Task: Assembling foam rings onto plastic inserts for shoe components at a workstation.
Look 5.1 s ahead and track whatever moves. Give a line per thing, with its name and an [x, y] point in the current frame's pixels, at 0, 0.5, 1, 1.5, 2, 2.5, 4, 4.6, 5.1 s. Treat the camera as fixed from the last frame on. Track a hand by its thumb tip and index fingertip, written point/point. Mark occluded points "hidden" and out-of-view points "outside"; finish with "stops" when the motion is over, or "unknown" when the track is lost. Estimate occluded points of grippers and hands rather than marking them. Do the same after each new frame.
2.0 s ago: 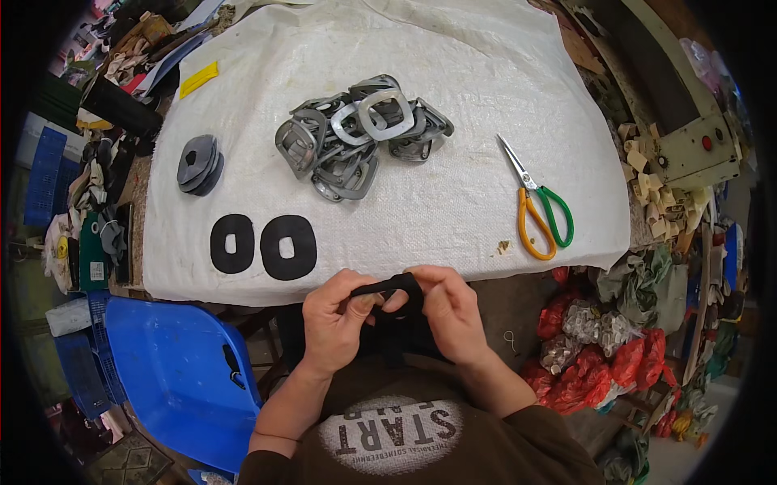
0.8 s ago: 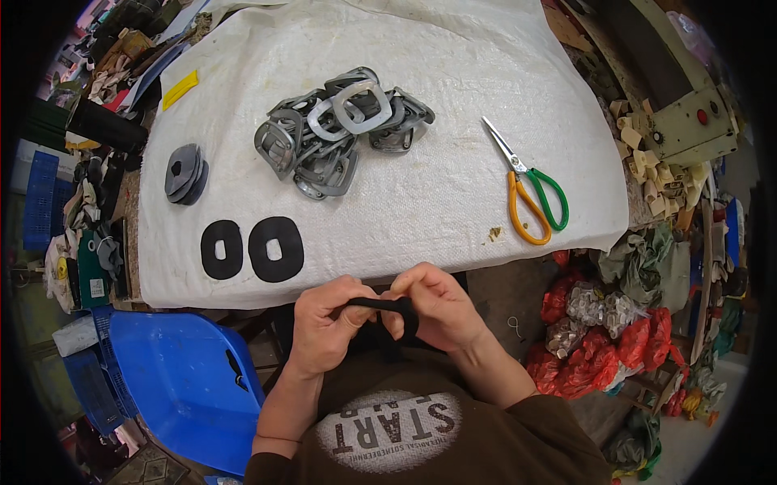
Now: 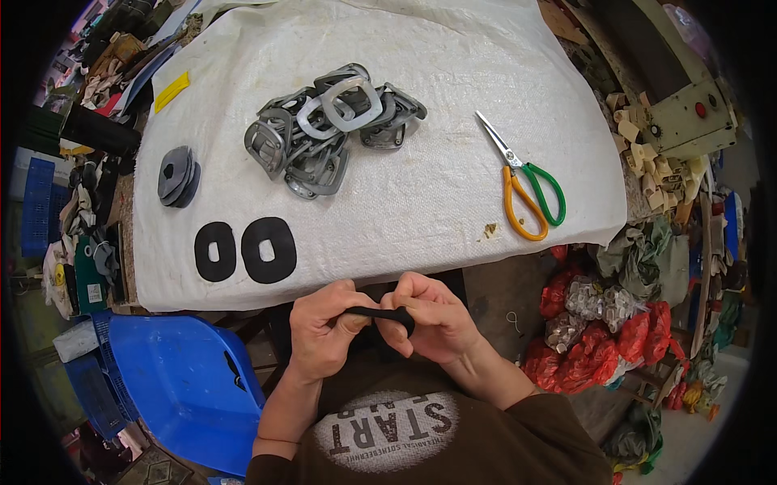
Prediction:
black-covered buckle: [381, 315] [380, 311] [378, 312] [378, 316] [393, 332] [390, 311] [383, 306] [396, 317] [392, 314]
left hand: [373, 315]/[373, 307] [379, 315]/[377, 305] [379, 315]/[374, 309] [381, 321]/[377, 304] [386, 328]/[387, 318] [391, 313]/[385, 304] [370, 294]/[387, 307] [385, 292]/[392, 315] [380, 290]/[391, 310]
right hand: [413, 299]/[403, 308] [420, 305]/[405, 306] [416, 293]/[406, 303] [415, 305]/[406, 307] [403, 312]/[399, 304] [405, 312]/[401, 297] [412, 273]/[409, 293] [402, 289]/[401, 302] [402, 294]/[402, 305]

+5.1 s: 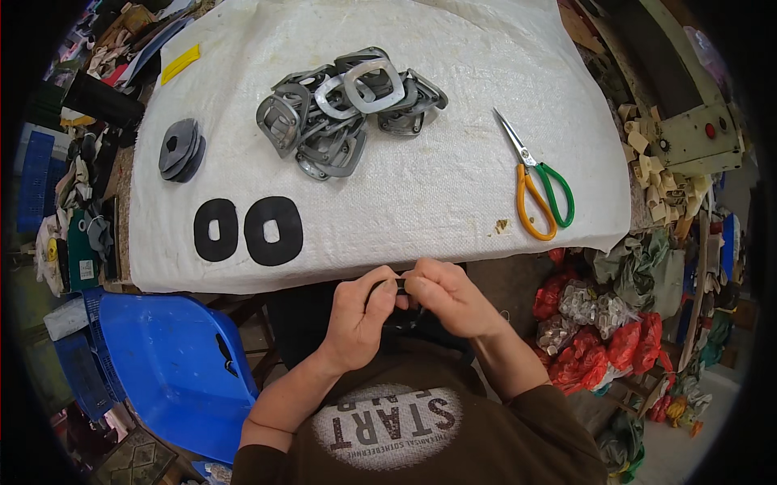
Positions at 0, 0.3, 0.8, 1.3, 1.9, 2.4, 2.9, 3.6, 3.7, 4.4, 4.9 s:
black-covered buckle: [401, 304] [393, 291] [399, 316] [393, 292] [380, 273] [390, 268] [385, 279] [213, 354] [217, 359] hidden hidden
black foam ring: [273, 230] [273, 230] [273, 230] [273, 230] [273, 230] [273, 230] [273, 230] [273, 230] [273, 230] [324, 217] [370, 209]
gray square buckle insert: hidden hidden hidden hidden hidden hidden hidden hidden hidden [408, 177] [442, 205]
left hand: [391, 279]/[400, 300] [384, 274]/[395, 295] [393, 279]/[397, 308] [371, 262]/[395, 279] [349, 248]/[368, 262] [348, 257]/[372, 258] [354, 256]/[377, 268] [196, 351]/[198, 344] [201, 354]/[202, 348] [362, 275]/[360, 236] [393, 268]/[404, 234]
right hand: [412, 285]/[410, 295] [418, 272]/[411, 285] [406, 287]/[399, 293] [422, 274]/[412, 279] [385, 304]/[387, 289] [421, 265]/[408, 270] [392, 287]/[392, 289] [381, 181]/[364, 163] [379, 179]/[361, 162] [426, 180]/[423, 162] [458, 187]/[451, 175]

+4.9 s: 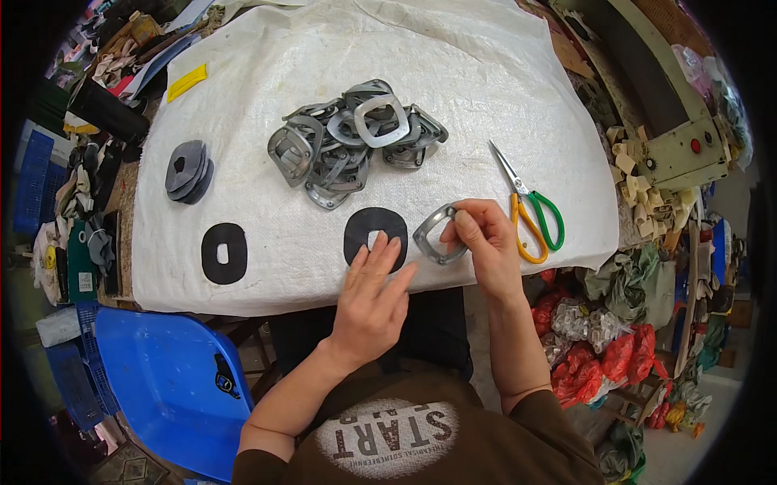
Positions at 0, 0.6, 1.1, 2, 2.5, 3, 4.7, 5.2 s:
black foam ring: [375, 238] [375, 237] [379, 252] stops
gray square buckle insert: [442, 234] [385, 260] [420, 235] [398, 250] [383, 252] stops
left hand: [396, 292]/[407, 261] [359, 268]/[367, 259] [348, 276]/[361, 260] [355, 284]/[353, 243] [344, 282]/[345, 240] [352, 287]/[346, 239] unknown
right hand: [457, 217]/[451, 206] [396, 292]/[401, 236] [417, 267]/[438, 217] [405, 282]/[415, 229] [396, 281]/[397, 235] stops

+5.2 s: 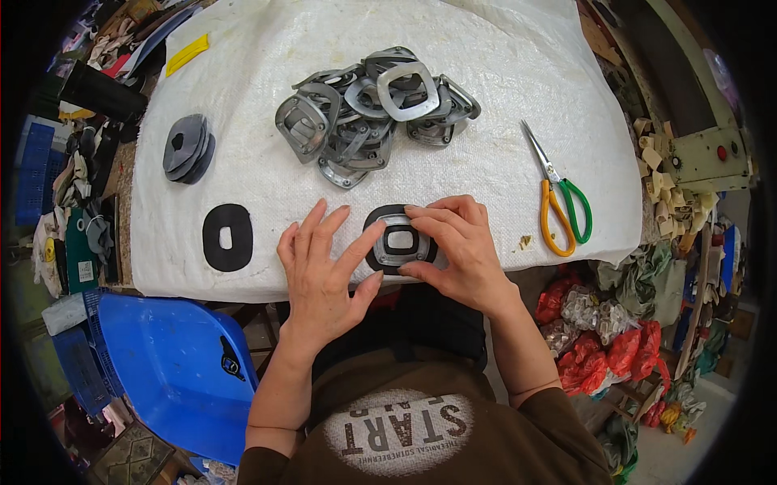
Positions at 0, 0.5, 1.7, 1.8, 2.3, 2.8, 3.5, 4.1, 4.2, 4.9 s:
black foam ring: [399, 240] [397, 241] [413, 289] [412, 293] [422, 307] [427, 310] [426, 310] [430, 307] [433, 308] [441, 307]
gray square buckle insert: [401, 240] [399, 240] [410, 295] [409, 300] [417, 311] [421, 314] [421, 314] [425, 311] [426, 312] [435, 311]
left hand: [371, 275]/[377, 227] [367, 263]/[377, 229] [388, 292]/[397, 289] [385, 295]/[394, 292] [390, 302]/[401, 298] [397, 304]/[407, 302] [397, 310]/[403, 304] [401, 308]/[407, 305] [406, 309]/[411, 308] [414, 311]/[421, 303]
right hand: [414, 269]/[416, 222] [413, 268]/[416, 221] [442, 287]/[440, 253] [440, 290]/[436, 254] [476, 278]/[425, 252] [477, 266]/[421, 258] [435, 308]/[447, 273] [428, 311]/[445, 260] [428, 309]/[444, 264] [439, 304]/[453, 270]

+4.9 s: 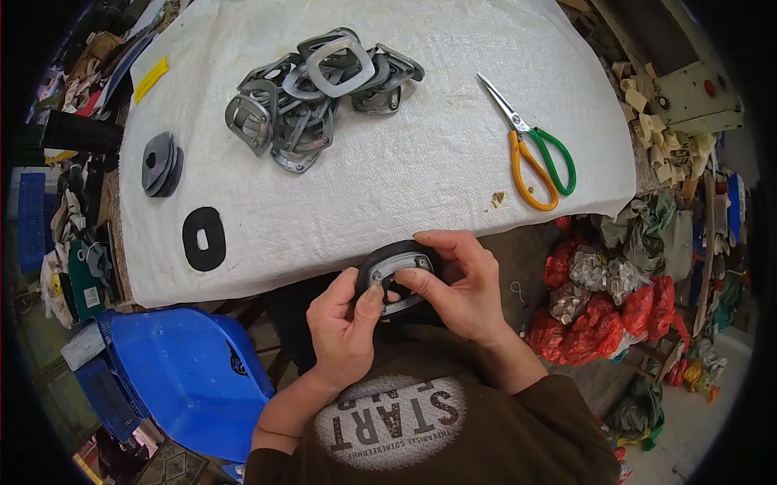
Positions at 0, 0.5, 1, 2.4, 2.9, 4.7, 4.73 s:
black foam ring: [398, 278] [397, 279] [398, 277] [371, 266] [393, 272] [397, 280] [397, 280]
gray square buckle insert: [401, 284] [398, 284] [400, 282] [374, 271] [397, 278] [401, 286] [401, 286]
left hand: [376, 285]/[387, 277] [370, 281]/[385, 279] [371, 276]/[384, 273] [351, 269]/[364, 269] [377, 279]/[379, 276] [380, 280]/[386, 280] [380, 281]/[386, 280]
right hand: [405, 275]/[416, 239] [401, 277]/[415, 242] [411, 265]/[410, 239] [418, 287]/[422, 280] [412, 278]/[409, 267] [416, 290]/[417, 272] [415, 288]/[417, 272]

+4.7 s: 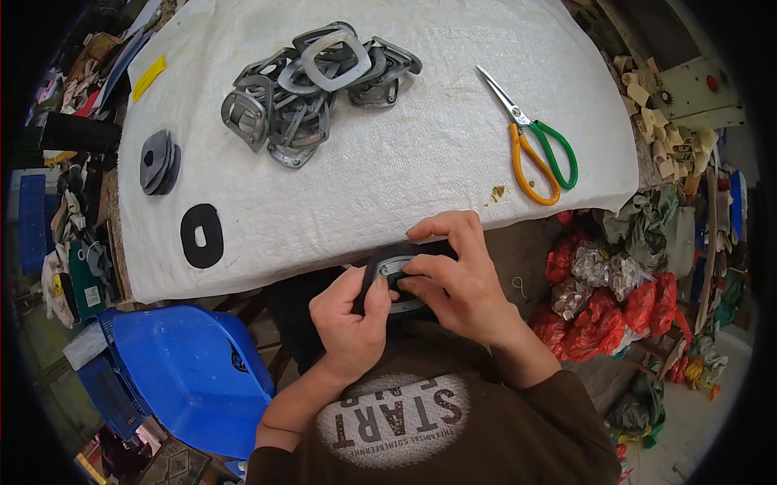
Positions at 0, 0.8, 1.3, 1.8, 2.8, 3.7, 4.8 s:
black foam ring: [396, 276] [398, 276] [405, 274] [405, 272] [388, 254] [362, 252] [372, 252]
gray square buckle insert: [399, 283] [402, 281] [408, 281] [407, 276] [390, 259] [364, 256] [374, 256]
scissors with yellow and green handles: [526, 129] [526, 129] [526, 129] [526, 129] [527, 130] [437, 305] [440, 299]
left hand: [378, 277]/[385, 276] [381, 275]/[392, 276] [380, 273]/[396, 272] [380, 271]/[390, 274] [363, 271]/[369, 268] [336, 274]/[336, 261] [344, 268]/[348, 262]
right hand: [414, 285]/[416, 268] [402, 270]/[414, 254] [419, 259]/[414, 218] [418, 255]/[419, 222] [552, 179]/[554, 148] [437, 339]/[438, 280] [440, 327]/[441, 281]

